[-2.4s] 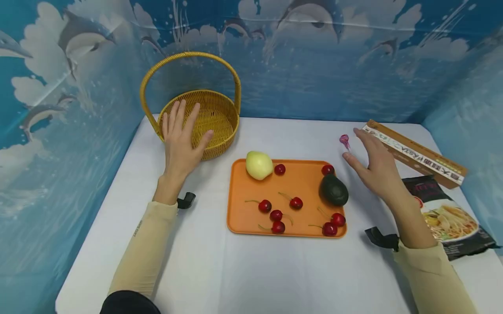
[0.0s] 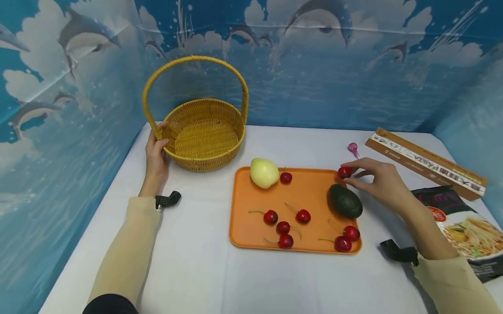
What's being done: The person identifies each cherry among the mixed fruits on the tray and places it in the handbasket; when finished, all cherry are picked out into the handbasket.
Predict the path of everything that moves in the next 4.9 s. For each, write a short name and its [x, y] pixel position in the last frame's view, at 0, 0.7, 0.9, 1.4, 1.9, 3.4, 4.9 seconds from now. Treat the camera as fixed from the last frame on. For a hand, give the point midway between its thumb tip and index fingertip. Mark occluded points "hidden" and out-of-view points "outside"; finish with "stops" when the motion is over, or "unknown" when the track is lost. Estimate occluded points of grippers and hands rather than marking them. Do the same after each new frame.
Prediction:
red cherry: [344, 173] [331, 150] [310, 145] [257, 139] [233, 140] [227, 154] [227, 154]
right hand: [351, 175] [338, 154] [316, 149] [262, 143] [239, 144] [289, 171] [294, 178]

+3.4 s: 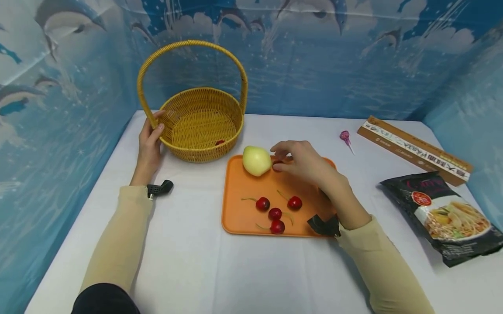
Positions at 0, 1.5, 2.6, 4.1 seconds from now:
red cherry: [277, 166] [282, 165] [246, 124] [227, 130]
right hand: [281, 160] [287, 167] [250, 129] [267, 144]

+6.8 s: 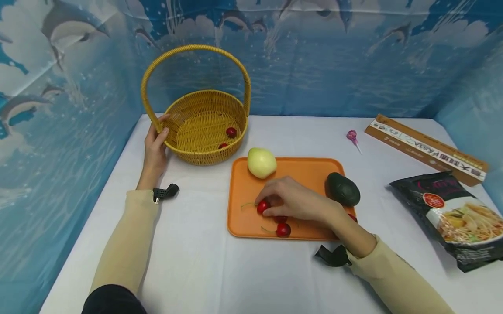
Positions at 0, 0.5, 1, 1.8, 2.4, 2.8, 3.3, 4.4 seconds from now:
red cherry: [263, 207] [254, 185] [236, 143] [229, 125] [222, 134] stops
right hand: [266, 211] [257, 189] [241, 145] [238, 116] [254, 120] [270, 139] [289, 172] [305, 209]

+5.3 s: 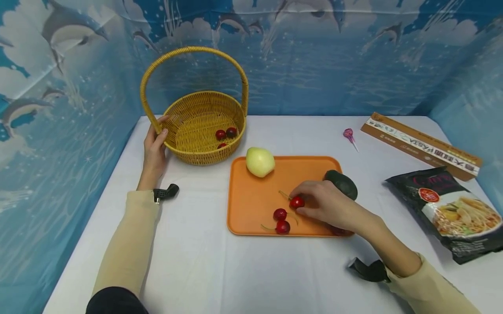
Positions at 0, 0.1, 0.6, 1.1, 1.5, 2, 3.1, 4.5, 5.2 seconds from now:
red cherry: [296, 202] [297, 201] [294, 190] [274, 157] [249, 135] [234, 120] [205, 129] stops
right hand: [301, 206] [301, 205] [299, 195] [278, 160] [253, 139] [238, 121] [246, 134] [280, 193] [283, 210]

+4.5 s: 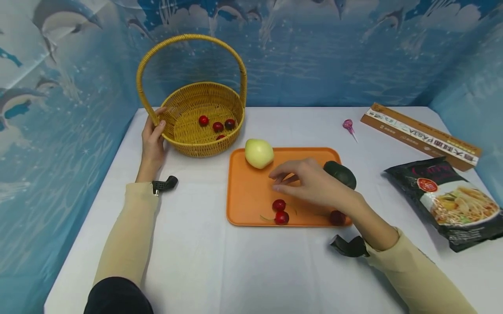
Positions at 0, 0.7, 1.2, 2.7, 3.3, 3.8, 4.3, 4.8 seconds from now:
red cherry: [279, 205] [279, 205] [281, 201] [249, 140] [235, 116] [221, 118] [226, 116] [226, 116]
right hand: [280, 185] [282, 202] [286, 205] [255, 144] [240, 116] [230, 110] [246, 110] [269, 130]

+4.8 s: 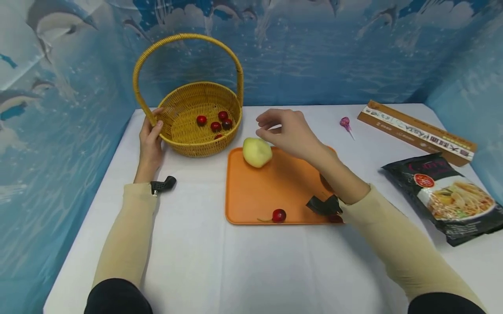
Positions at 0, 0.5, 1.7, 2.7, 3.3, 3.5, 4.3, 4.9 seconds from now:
red cherry: [279, 215] [279, 215] [276, 217] [256, 180] [238, 129] [233, 118] [209, 122] [176, 136]
right hand: [266, 128] [279, 163] [282, 220] [261, 184] [244, 131] [238, 120] [222, 113] [238, 124]

